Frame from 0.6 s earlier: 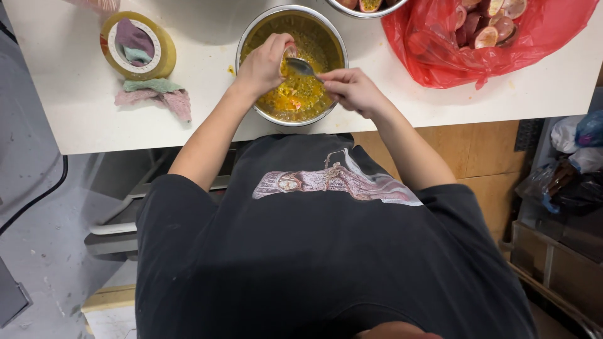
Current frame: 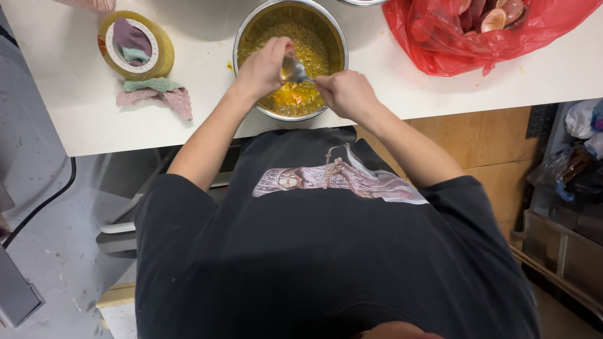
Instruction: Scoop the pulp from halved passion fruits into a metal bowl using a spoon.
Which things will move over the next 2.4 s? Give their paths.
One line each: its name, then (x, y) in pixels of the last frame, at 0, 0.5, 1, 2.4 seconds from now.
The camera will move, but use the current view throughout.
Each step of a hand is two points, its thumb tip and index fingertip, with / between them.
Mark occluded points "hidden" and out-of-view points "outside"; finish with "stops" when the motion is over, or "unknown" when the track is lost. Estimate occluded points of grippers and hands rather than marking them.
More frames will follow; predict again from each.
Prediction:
passion fruit half: (286, 61) (291, 67) (288, 64) (282, 44)
left hand: (285, 74)/(289, 45) (286, 82)/(294, 55) (286, 79)/(290, 49) (275, 53)/(281, 26)

